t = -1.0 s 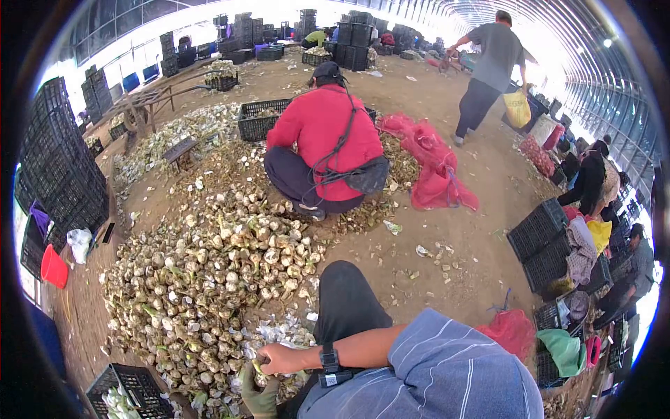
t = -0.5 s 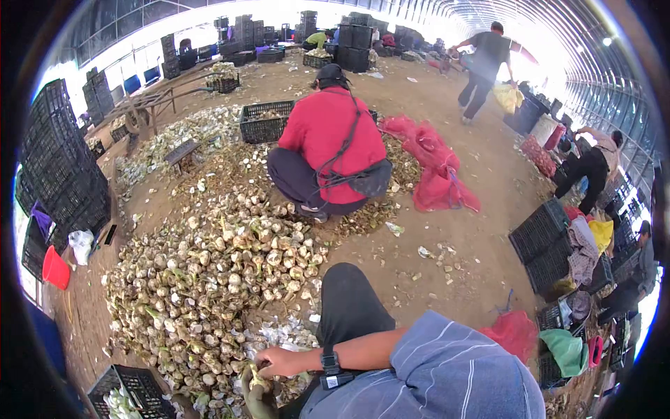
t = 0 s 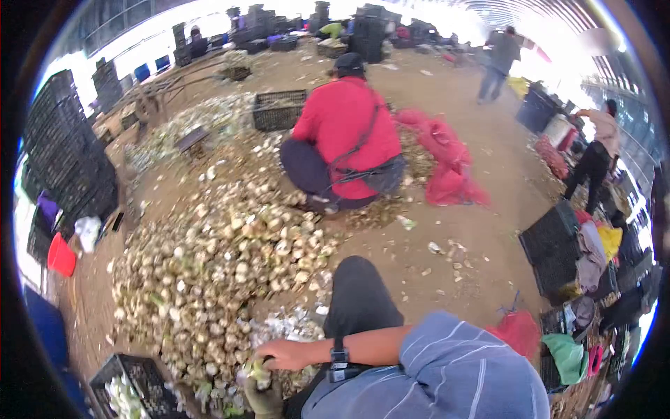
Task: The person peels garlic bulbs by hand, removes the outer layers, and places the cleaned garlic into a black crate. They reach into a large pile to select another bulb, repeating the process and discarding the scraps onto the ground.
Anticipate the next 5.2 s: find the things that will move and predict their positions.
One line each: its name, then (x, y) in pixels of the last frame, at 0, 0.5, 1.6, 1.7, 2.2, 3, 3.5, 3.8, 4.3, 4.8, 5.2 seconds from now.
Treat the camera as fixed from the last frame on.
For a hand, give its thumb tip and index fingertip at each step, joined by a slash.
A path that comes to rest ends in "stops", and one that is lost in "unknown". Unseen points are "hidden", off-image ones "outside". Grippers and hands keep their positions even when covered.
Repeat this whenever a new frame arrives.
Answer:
garlic bulb with green stem: (260, 374) (255, 381) (249, 376) (251, 379) (252, 380) (259, 386) (262, 383) (263, 385) (253, 384) (247, 385) hidden
left hand: (248, 376)/(257, 365) (251, 387)/(250, 367) (246, 381)/(244, 368) (247, 380)/(246, 368) (257, 383)/(243, 364) (270, 385)/(245, 369) (271, 385)/(244, 367) (273, 385)/(248, 368) (244, 384)/(244, 372) (240, 383)/(238, 377) (139, 416)/(139, 399)
right hand: (266, 368)/(255, 357) (256, 343)/(252, 341) (261, 373)/(260, 366) (262, 381)/(260, 373) (276, 359)/(270, 349) (263, 381)/(264, 371) (267, 370)/(268, 360) (270, 380)/(270, 373) (261, 371)/(261, 372) (258, 363)/(252, 360) (265, 359)/(270, 355)

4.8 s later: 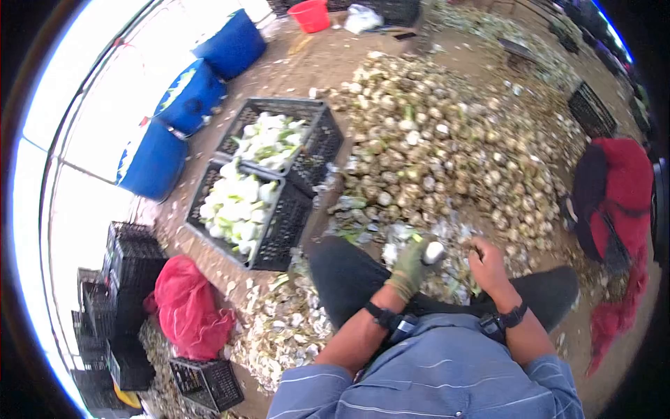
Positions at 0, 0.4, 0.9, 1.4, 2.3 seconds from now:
unpeeled garlic bulb: hidden hidden hidden (434, 201) (474, 247)
left hand: (431, 244)/(435, 239) (305, 160)/(326, 151) (391, 166)/(394, 165) (414, 169)/(408, 166) (476, 261)/(471, 230)
right hand: (471, 253)/(466, 245) (458, 252)/(459, 253) (459, 217)/(460, 211) (435, 201)/(439, 195) (482, 250)/(484, 241)

